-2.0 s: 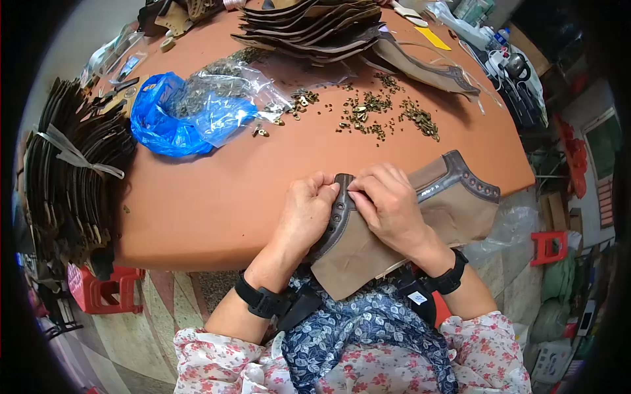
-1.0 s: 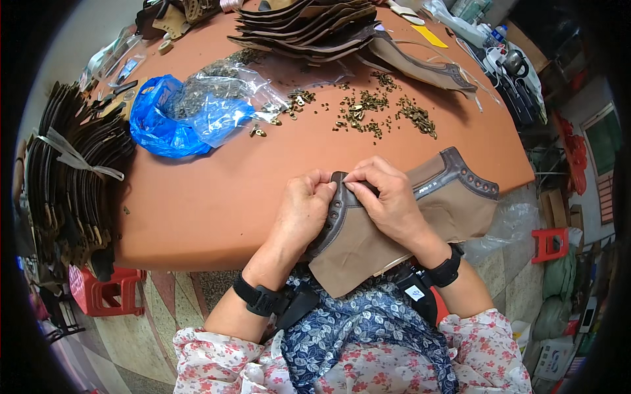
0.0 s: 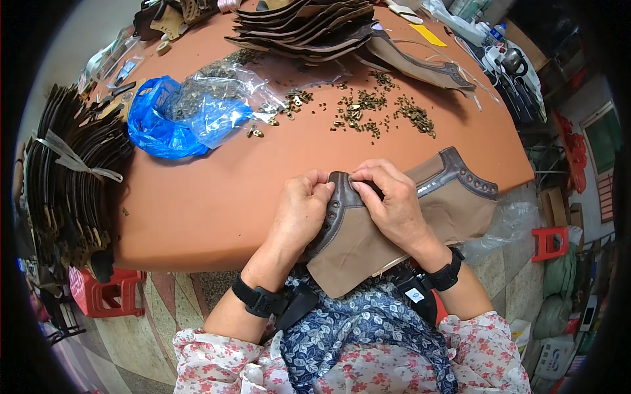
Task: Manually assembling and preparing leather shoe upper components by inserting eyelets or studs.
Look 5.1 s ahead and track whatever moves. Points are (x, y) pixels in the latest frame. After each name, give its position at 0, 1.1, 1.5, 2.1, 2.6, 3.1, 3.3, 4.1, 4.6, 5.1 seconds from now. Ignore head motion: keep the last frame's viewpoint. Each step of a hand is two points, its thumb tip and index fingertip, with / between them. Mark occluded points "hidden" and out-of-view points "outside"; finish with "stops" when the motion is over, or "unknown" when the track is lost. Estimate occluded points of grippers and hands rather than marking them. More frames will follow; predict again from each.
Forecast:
right hand: (359, 184)/(359, 177) (376, 165)/(381, 162) (369, 152)/(372, 148) (373, 163)/(377, 159) (373, 157)/(377, 154) (350, 184)/(355, 177) (351, 182)/(356, 177) (344, 181)/(347, 178) (356, 136)/(354, 129) (351, 133)/(356, 133)

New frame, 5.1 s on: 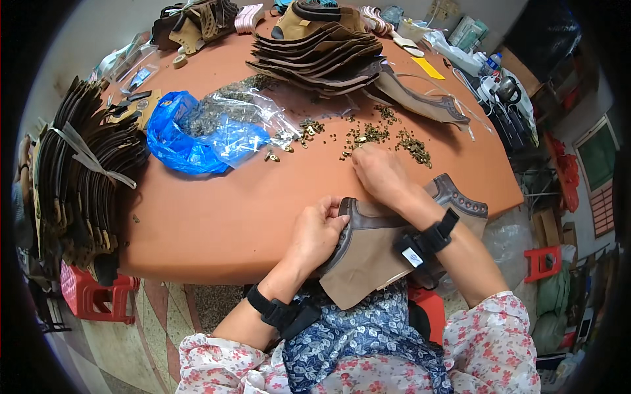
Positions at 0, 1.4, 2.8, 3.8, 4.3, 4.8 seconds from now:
tan and brown leather shoe upper: hidden (398, 242) (396, 246) (400, 239) (278, 243) (276, 265)
right hand: (357, 162)/(361, 162) (372, 195)/(375, 193) (356, 209)/(359, 195) (456, 215)/(456, 210) (343, 216)/(341, 207) (331, 228)/(332, 215)

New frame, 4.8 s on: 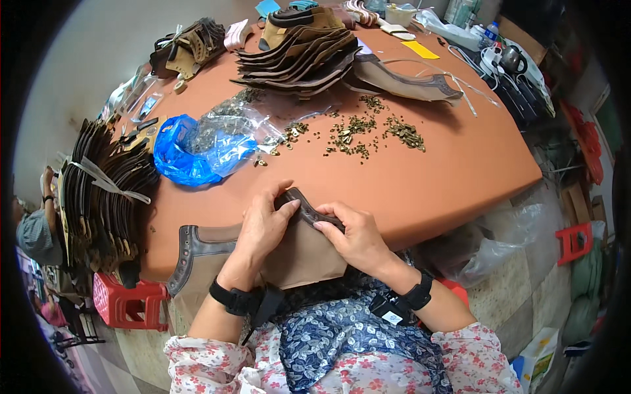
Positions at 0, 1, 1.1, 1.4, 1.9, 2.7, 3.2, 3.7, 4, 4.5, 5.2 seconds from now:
tan and brown leather shoe upper: (271, 261) (291, 245) stops
left hand: (293, 203)/(287, 184) (327, 198)/(334, 186) (327, 198)/(334, 187) (329, 198)/(336, 185) (330, 198)/(335, 185) (328, 199)/(332, 182) (331, 200)/(332, 186) (332, 199)/(333, 188) (331, 199)/(332, 189) (329, 199)/(330, 190) (327, 191)/(331, 186)
right hand: (318, 223)/(319, 211) (390, 148)/(391, 145) (389, 147)/(391, 145) (390, 159)/(393, 159) (397, 164)/(397, 160) (358, 191)/(363, 189) (340, 197)/(343, 191) stops

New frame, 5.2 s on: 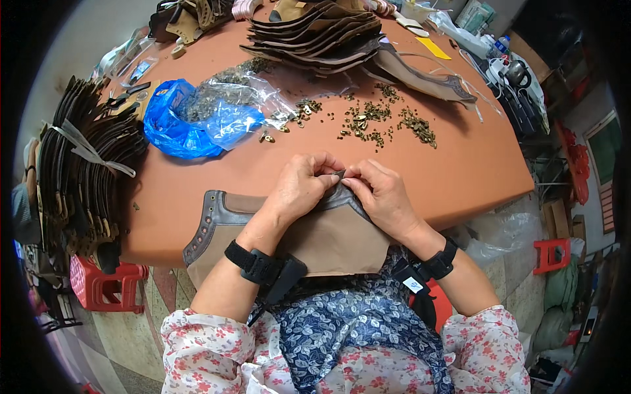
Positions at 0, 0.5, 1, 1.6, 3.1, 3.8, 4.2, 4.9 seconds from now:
right hand: (348, 180)/(353, 176) (347, 179)/(352, 178) (349, 175)/(351, 170) (347, 177)/(349, 178) (346, 178)/(347, 179) (394, 132)/(394, 129) (392, 132)/(395, 131) (363, 192)/(368, 189)

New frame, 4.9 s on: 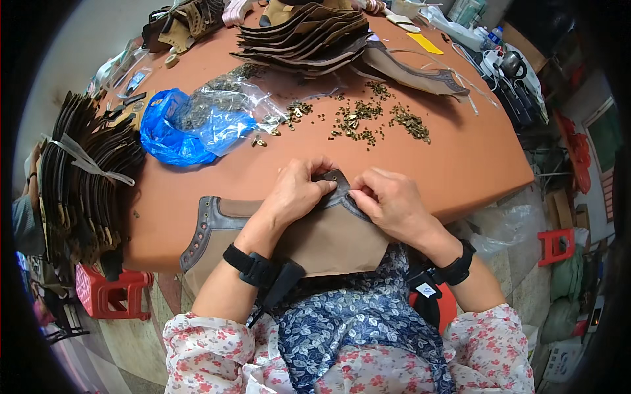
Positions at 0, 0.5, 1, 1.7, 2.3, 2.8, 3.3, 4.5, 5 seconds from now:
right hand: (355, 191)/(360, 188) (348, 192)/(353, 188) (349, 190)/(351, 190) (342, 194)/(352, 184) (346, 194)/(350, 192) (345, 192)/(351, 187) (342, 191)/(347, 183) (353, 192)/(357, 190) (348, 192)/(352, 187)

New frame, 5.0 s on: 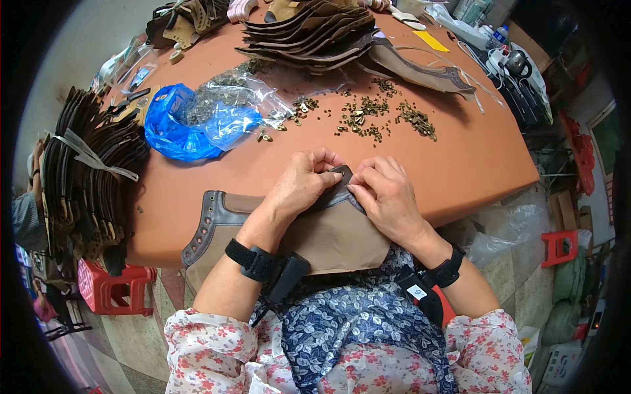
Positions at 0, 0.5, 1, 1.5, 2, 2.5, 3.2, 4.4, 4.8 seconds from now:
tan and brown leather shoe upper: (294, 234) (294, 235) (296, 234) (293, 235) (316, 186) (333, 205) (336, 270) (301, 210) (298, 215)
left hand: (341, 176)/(341, 167) (339, 177)/(340, 168) (337, 174)/(338, 164) (329, 178)/(332, 169) (311, 118)/(315, 107) (316, 139)/(319, 124) (342, 265)/(381, 157) (300, 168)/(294, 130) (301, 188)/(300, 100)
right hand: (355, 188)/(358, 183) (350, 186)/(356, 180) (345, 181)/(351, 164) (346, 185)/(349, 182) (398, 163)/(402, 159) (365, 170)/(370, 165) (370, 268)/(371, 267) (370, 198)/(367, 200) (352, 215)/(354, 213)

